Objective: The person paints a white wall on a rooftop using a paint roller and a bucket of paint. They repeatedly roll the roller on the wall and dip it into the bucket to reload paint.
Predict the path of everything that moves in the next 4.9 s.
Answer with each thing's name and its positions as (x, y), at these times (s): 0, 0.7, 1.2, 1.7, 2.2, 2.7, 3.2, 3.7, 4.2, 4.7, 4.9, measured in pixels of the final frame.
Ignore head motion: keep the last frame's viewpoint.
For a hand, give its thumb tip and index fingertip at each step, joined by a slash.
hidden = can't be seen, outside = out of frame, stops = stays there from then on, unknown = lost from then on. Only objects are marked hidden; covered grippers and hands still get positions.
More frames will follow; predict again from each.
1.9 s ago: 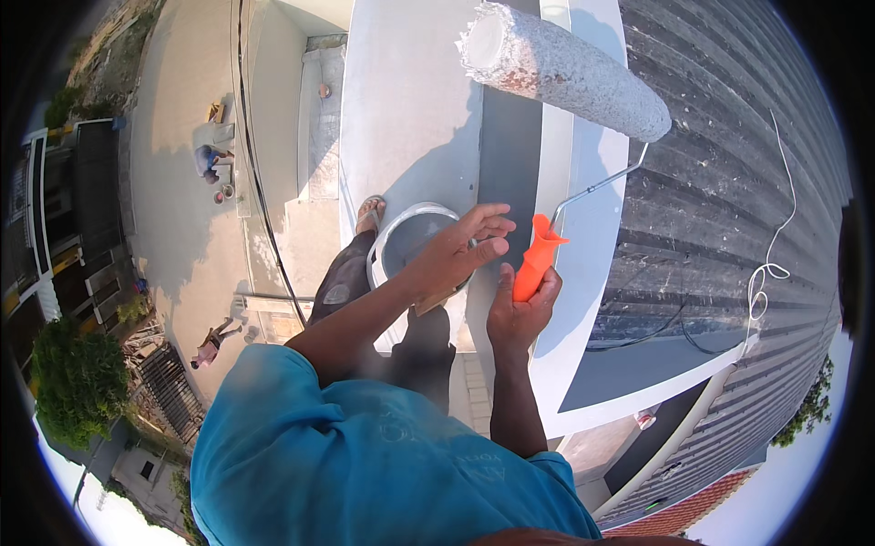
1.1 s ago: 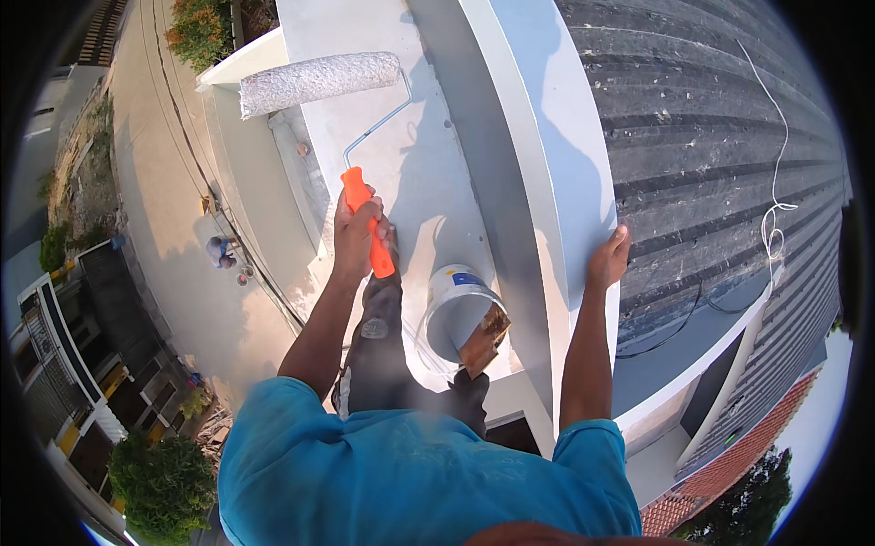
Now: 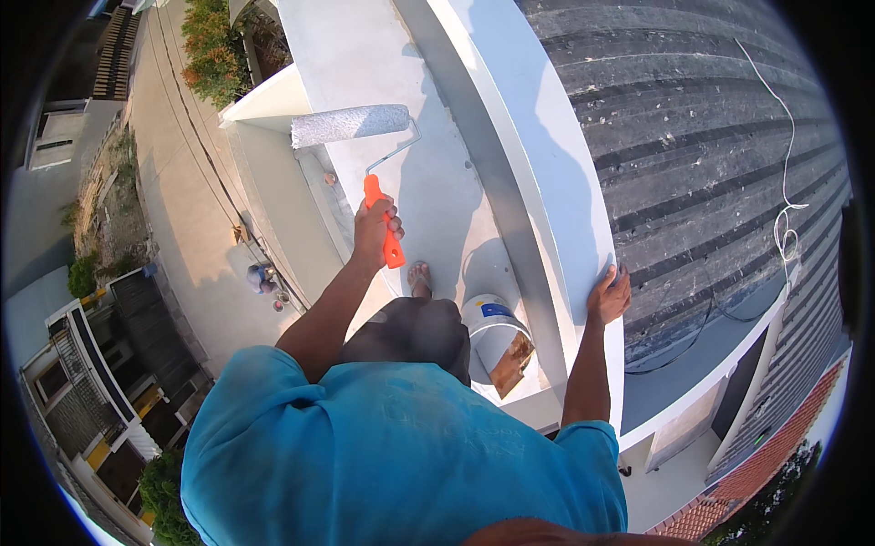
paint roller with orange handle: (372, 180) (333, 68) outside outside outside outside outside outside outside outside outside
left hand: (389, 204)/(386, 201) (349, 80)/(347, 82) outside/(336, 4) (279, 2)/(288, 7) (305, 12)/(294, 20) (294, 12)/(292, 19) outside/(296, 2) stops
right hand: (611, 266)/(624, 268) (612, 256)/(625, 255) outside/(335, 7) outside outside outside outside outside outside outside outside

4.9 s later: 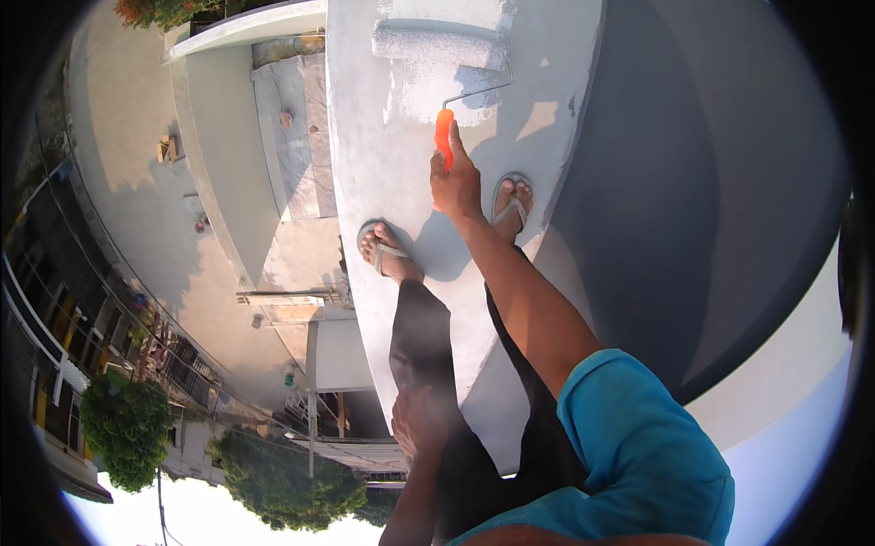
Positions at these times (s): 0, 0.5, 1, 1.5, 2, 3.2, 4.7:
paint roller with orange handle: (446, 113) (437, 83) outside outside outside (417, 58) (413, 140)
right hand: (437, 153)/(456, 120) (432, 124)/(447, 89) (417, 18)/outside (415, 16)/outside outside (410, 100)/(428, 69) (406, 181)/(424, 149)

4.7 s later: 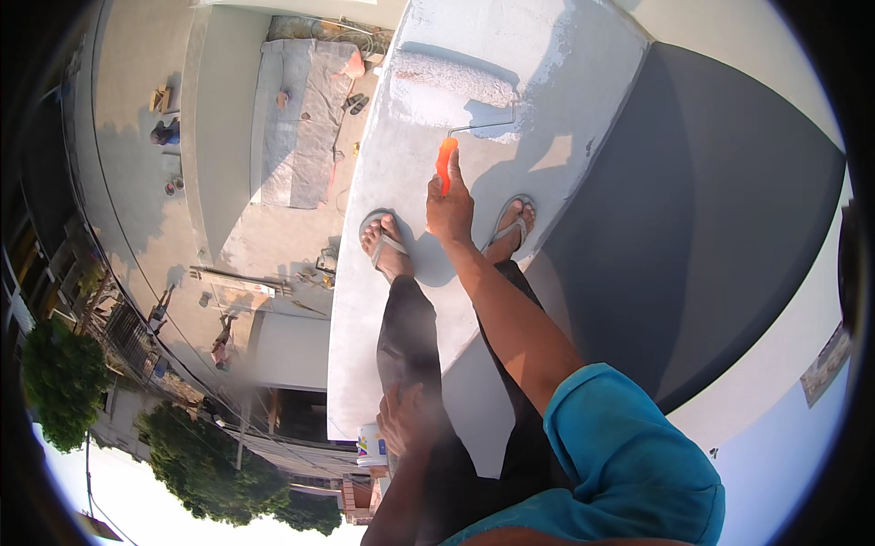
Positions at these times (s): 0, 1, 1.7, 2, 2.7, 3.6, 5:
paint roller with orange handle: (450, 142) outside (482, 57) (450, 139) (452, 131) (455, 128) (471, 82)
right hand: (435, 178)/(456, 153) (490, 17)/(511, 0) (463, 88)/(485, 67) (433, 173)/(456, 146) (433, 165)/(458, 140) (436, 166)/(461, 141) (450, 117)/(477, 92)

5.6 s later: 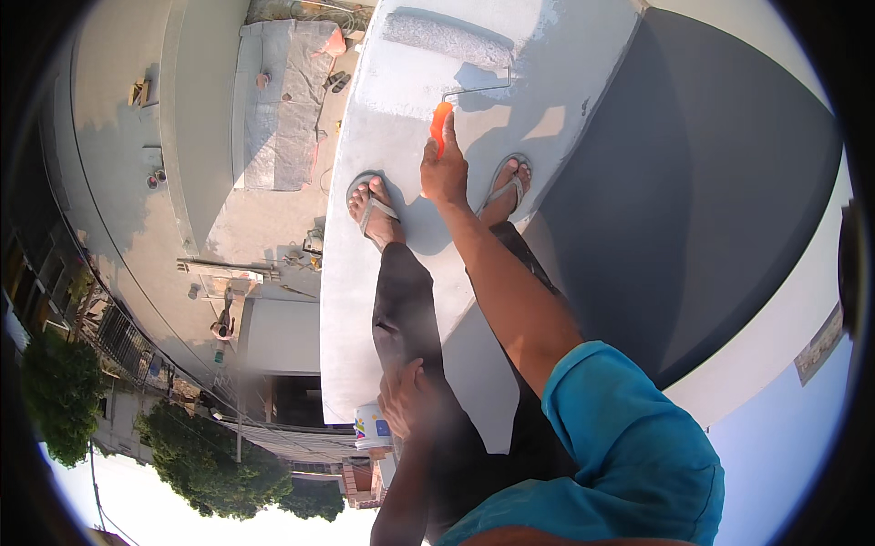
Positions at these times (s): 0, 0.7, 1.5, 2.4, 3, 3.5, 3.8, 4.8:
paint roller with orange handle: (444, 106) (460, 84) (525, 17) (509, 20) (470, 208) (475, 215) (468, 219) (578, 18)
left hand: (419, 372)/(417, 361) (400, 366)/(395, 358) (413, 363)/(409, 356) (401, 368)/(397, 362) (385, 364)/(380, 355) (387, 375)/(385, 363) (379, 369)/(374, 357) (378, 361)/(372, 354)
right hand: (429, 140)/(453, 113) (436, 110)/(466, 93) (513, 35)/(530, 21) (498, 51)/(513, 33) (457, 234)/(482, 210) (468, 249)/(483, 231) (455, 243)/(470, 227) (570, 38)/(567, 40)

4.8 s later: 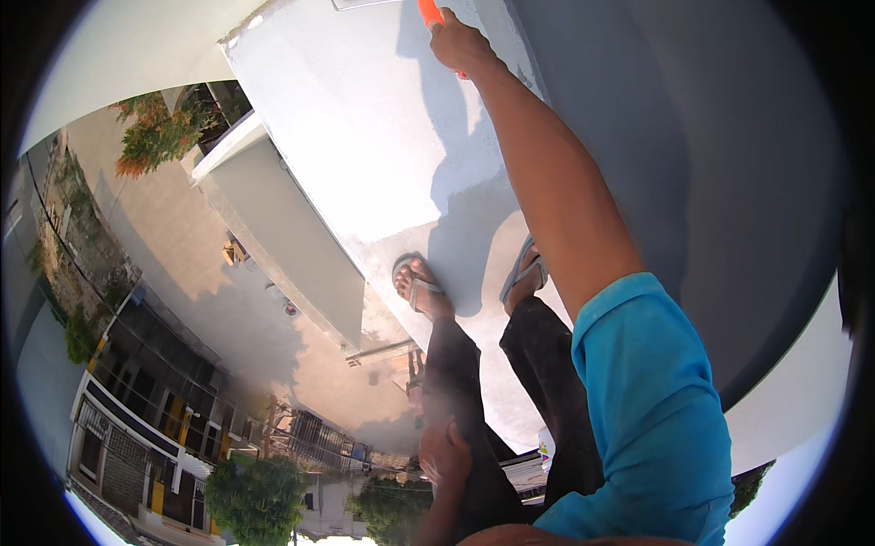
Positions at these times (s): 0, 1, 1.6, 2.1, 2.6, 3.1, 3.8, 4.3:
paint roller with orange handle: (427, 5) (441, 34) (518, 223) (496, 162) (447, 15) (448, 4) (464, 46) (438, 8)
right hand: (439, 31)/(447, 30) (453, 65)/(458, 49) (523, 253)/(530, 229) (503, 195)/(510, 174) (455, 41)/(461, 32) (456, 29)/(464, 17) (474, 75)/(481, 62) (453, 30)/(460, 26)

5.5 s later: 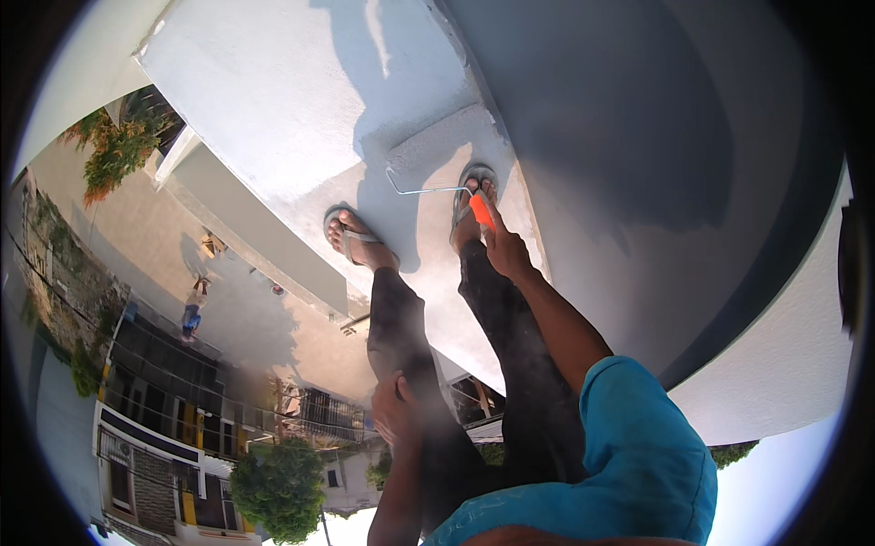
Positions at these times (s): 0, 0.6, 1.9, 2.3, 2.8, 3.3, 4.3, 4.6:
paint roller with orange handle: (476, 201) (375, 44) (439, 180) (448, 247) (436, 274) (345, 180) (325, 177) (317, 174)
left hand: (401, 379)/(399, 374) (400, 372)/(398, 366) (414, 376)/(407, 368) (463, 400)/(450, 391) (489, 405)/(477, 398) (489, 409)/(481, 401) stops
right hand: (482, 225)/(489, 200) (382, 74)/(392, 55) (444, 210)/(454, 184) (460, 273)/(458, 253) (442, 288)/(444, 286) (353, 198)/(360, 196) (336, 199)/(346, 195) (329, 194)/(340, 189)

